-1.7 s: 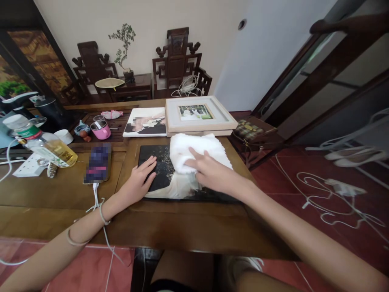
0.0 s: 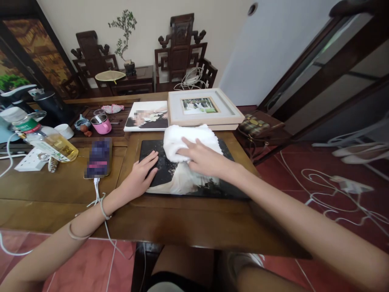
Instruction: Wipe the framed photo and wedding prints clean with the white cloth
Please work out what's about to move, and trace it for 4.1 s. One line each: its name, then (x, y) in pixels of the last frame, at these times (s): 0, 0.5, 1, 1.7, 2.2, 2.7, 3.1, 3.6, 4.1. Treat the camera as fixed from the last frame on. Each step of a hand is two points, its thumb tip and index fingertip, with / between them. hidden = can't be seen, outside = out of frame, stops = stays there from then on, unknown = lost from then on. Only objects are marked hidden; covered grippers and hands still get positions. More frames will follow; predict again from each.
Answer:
white fluffy cloth: (191, 144) (196, 185) (186, 142) (192, 183) (179, 161) (200, 167) (167, 138) (209, 138) (227, 189)
left hand: (157, 169)/(162, 158) (156, 170)/(162, 157) (156, 169)/(162, 157) (156, 169)/(161, 158) (150, 160)/(156, 148) (158, 170)/(163, 157) stops
right hand: (193, 162)/(174, 156) (211, 215)/(180, 215) (184, 160)/(168, 154) (205, 212)/(178, 208) (175, 185)/(158, 178) (216, 191)/(196, 192) (167, 152)/(153, 152) (212, 151)/(198, 152) (261, 230)/(226, 226)

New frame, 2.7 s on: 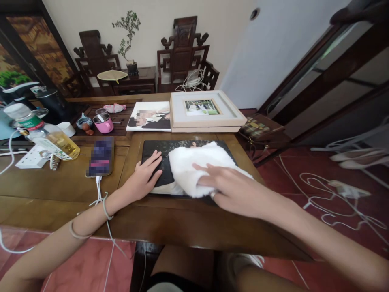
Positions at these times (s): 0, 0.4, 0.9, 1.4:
white fluffy cloth: (204, 168) (171, 138) (213, 139) (230, 190)
right hand: (220, 192)/(199, 193) (171, 152)/(156, 152) (215, 153)/(202, 153) (265, 231)/(229, 227)

